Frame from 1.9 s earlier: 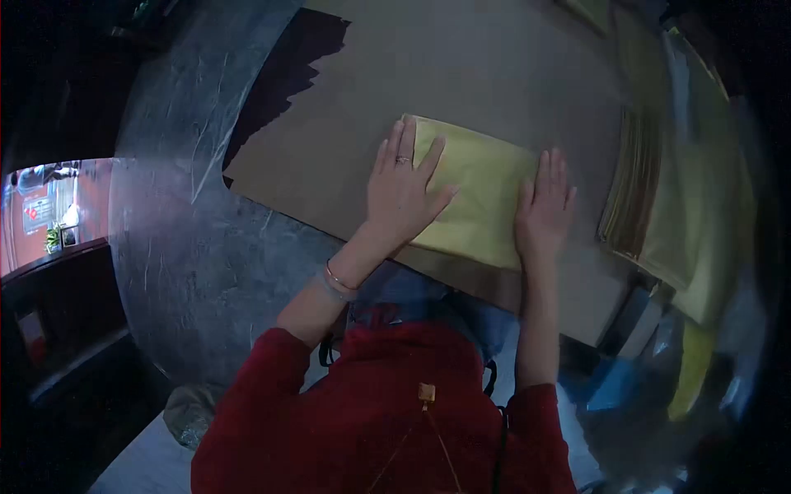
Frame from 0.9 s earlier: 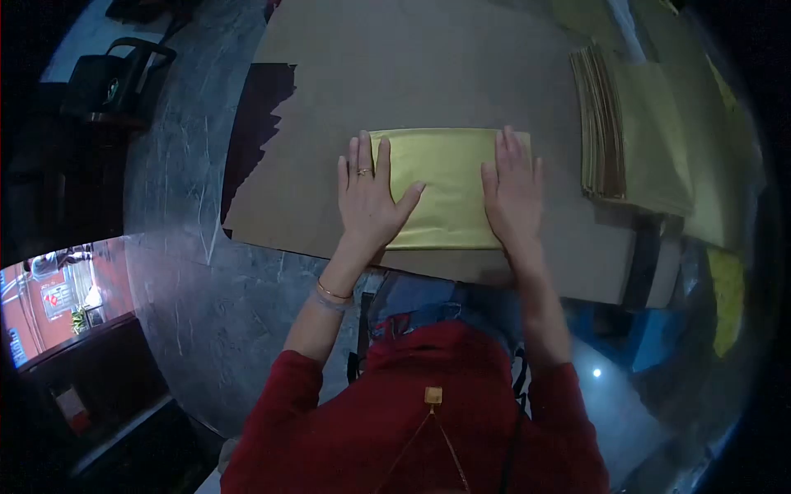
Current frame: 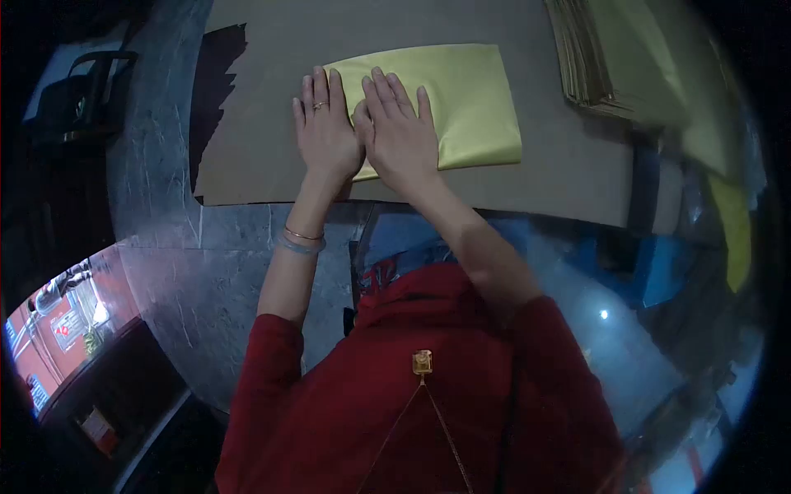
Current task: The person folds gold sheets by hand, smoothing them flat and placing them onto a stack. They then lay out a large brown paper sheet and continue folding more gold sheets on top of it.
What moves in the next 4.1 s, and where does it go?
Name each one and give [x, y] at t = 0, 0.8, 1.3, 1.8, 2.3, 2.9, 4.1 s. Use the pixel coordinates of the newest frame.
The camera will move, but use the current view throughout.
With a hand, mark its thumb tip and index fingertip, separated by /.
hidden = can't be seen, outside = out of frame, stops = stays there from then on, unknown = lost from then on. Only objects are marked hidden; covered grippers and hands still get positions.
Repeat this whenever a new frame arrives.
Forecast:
small folded gold sheet: [426, 109] [409, 110] [414, 108] [413, 106] [378, 81] [411, 110] [411, 99]
left hand: [363, 106]/[332, 74] [409, 166]/[416, 106] [380, 118]/[342, 73] [334, 83]/[320, 87] [261, 92]/[263, 76] [400, 207]/[399, 180] [379, 192]/[365, 163]
right hand: [360, 116]/[370, 81] [475, 109]/[501, 76] [486, 109]/[507, 78] [487, 110]/[499, 78] [519, 92]/[508, 87] [488, 127]/[495, 103] [353, 157]/[335, 125]

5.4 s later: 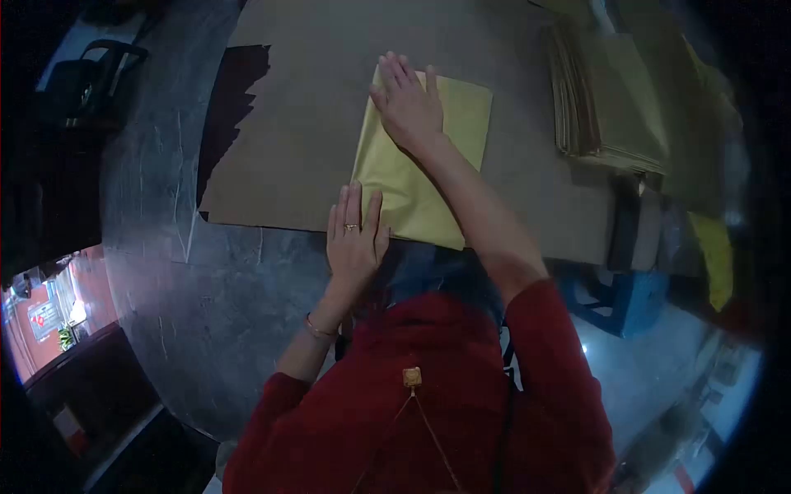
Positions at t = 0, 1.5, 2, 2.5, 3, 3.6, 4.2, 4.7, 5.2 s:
small folded gold sheet: [420, 157] [478, 146] [645, 94] [615, 92] [618, 93] [608, 70] stops
large gold sheet with brown paper backing: [686, 111] [686, 111] [686, 111] [686, 111] [686, 111] [686, 111] [686, 111] [685, 113] [666, 91]
left hand: [385, 225]/[378, 193] [368, 177]/[384, 160] [656, 51]/[641, 32] [596, 73]/[560, 25] [595, 80]/[564, 36] [638, 427]/[652, 426] [652, 401]/[666, 400] [675, 167]/[682, 160] [667, 150]/[668, 153]
right hand: [374, 90]/[382, 58] [519, 226]/[528, 202] [665, 185]/[648, 169] [634, 148]/[611, 160] [637, 155]/[613, 176] [683, 213]/[688, 209] [666, 197]/[671, 182] [677, 192]/[674, 187] [682, 196]/[699, 188]

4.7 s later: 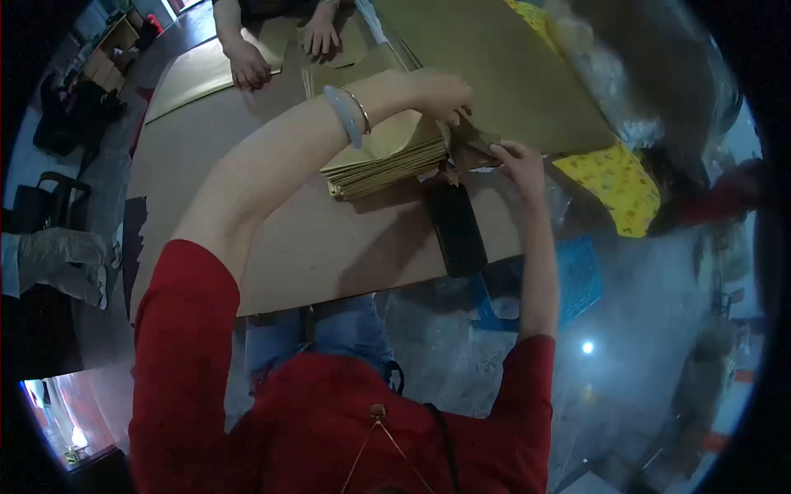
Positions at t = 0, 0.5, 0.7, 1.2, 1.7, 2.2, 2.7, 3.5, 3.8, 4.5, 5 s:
large gold sheet with brown paper backing: [501, 68] [480, 61] [476, 52] [480, 60] [485, 73] [492, 64] [482, 58] stops
left hand: [453, 126]/[467, 114] [472, 117]/[479, 119] [461, 121]/[465, 117] [475, 126]/[477, 122] [469, 133]/[473, 125] [477, 121]/[472, 113] [476, 120]/[470, 114] [476, 119]/[472, 116] [482, 115]/[473, 114] [476, 118]/[469, 114] [475, 119]/[466, 115]
right hand: [494, 147]/[495, 146] [498, 147]/[507, 123] [496, 150]/[497, 140] [171, 416]/[108, 346] [228, 416]/[166, 396] [485, 169]/[479, 151] [479, 165]/[476, 149] [497, 120]/[501, 119] [501, 114]/[506, 116] [488, 166]/[482, 151] [491, 151]/[493, 153]

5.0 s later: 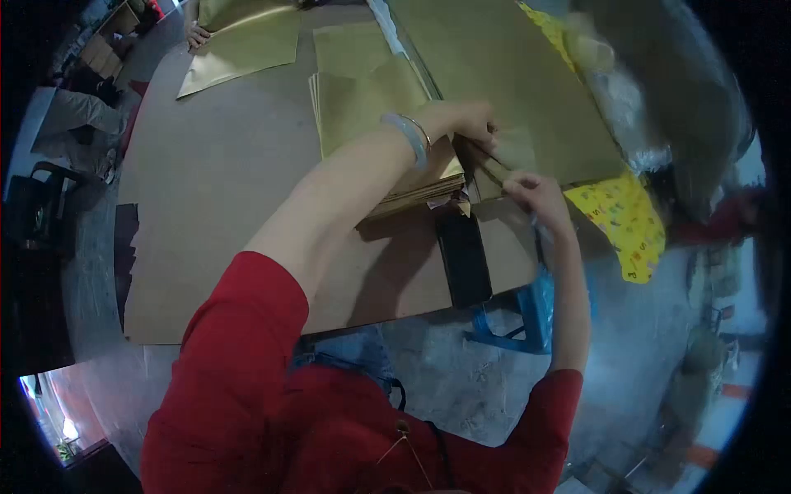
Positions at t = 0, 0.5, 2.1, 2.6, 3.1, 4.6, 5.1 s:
large gold sheet with brown paper backing: [501, 77] [505, 75] [640, 83] [610, 6] hidden [198, 256] [208, 234]
left hand: [494, 147]/[484, 140] [488, 143]/[480, 137] outside unknown
right hand: [508, 183]/[508, 183] [520, 158]/[531, 158] [552, 202]/[567, 186] unknown

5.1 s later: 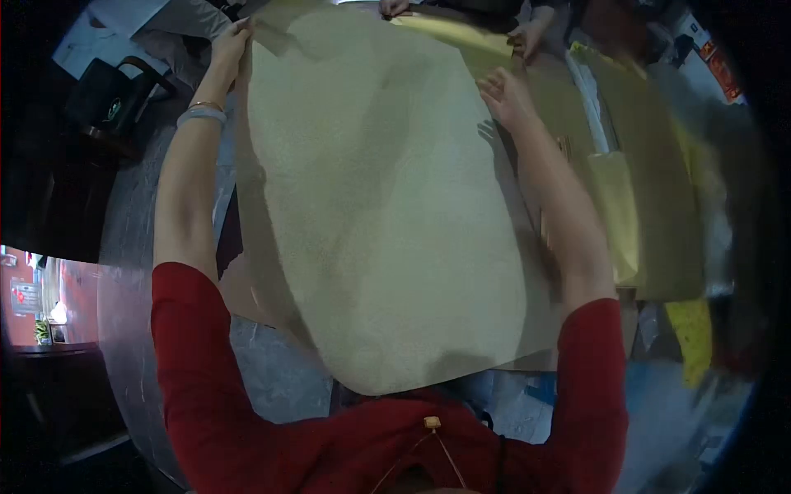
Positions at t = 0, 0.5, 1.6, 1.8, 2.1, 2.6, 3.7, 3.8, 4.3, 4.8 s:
large gold sheet with brown paper backing: [383, 198] [371, 163] [391, 129] [392, 125] [406, 139] [399, 159] [413, 206] [413, 204] [408, 217] [411, 222]
left hand: [249, 25]/[249, 20] outside [332, 112]/[321, 82] [400, 180]/[402, 149] [405, 184]/[402, 155] [398, 185]/[394, 162] [295, 239]/[293, 239] [294, 238]/[293, 238] [293, 246]/[291, 245] [296, 252]/[284, 245]
right hand: [503, 65]/[493, 73] [463, 24]/outside outside outside [457, 24]/[451, 17] [474, 188]/[470, 180] [476, 265]/[464, 249] [475, 266]/[463, 250] [497, 275]/[483, 260] [495, 281]/[483, 268]

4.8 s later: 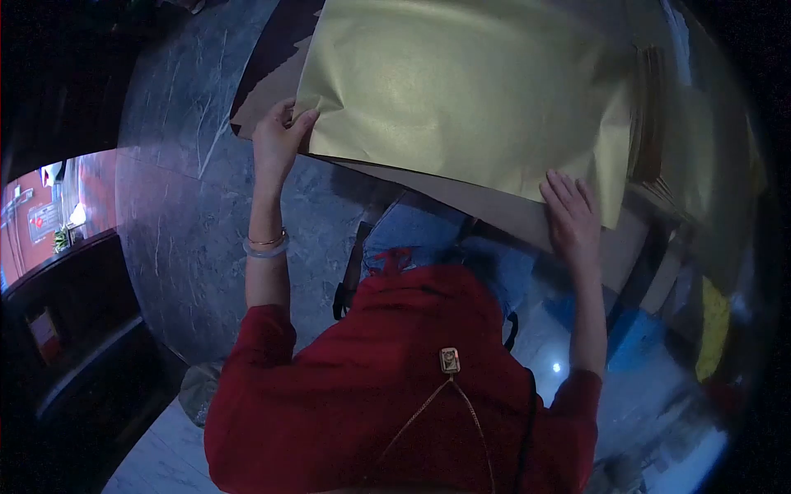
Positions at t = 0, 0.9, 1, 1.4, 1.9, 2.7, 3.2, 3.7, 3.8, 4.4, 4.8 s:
large gold sheet with brown paper backing: [470, 96] [477, 101] [478, 103] [481, 105] [482, 106] [481, 107] [481, 105] [474, 101] [474, 101] [476, 100] [485, 100]
left hand: [312, 111]/[301, 103] [319, 111]/[309, 92] [319, 110]/[309, 91] [435, 180]/[447, 160] [437, 175]/[452, 158] [435, 165]/[454, 149] [455, 169]/[472, 143] [462, 164]/[479, 128] [462, 165]/[479, 129] unknown
right hand: [554, 204]/[545, 183] [547, 208]/[541, 185] [547, 208]/[541, 185] [546, 209]/[540, 184] [544, 209]/[539, 184] [545, 208]/[540, 184] [545, 210]/[539, 183] stops

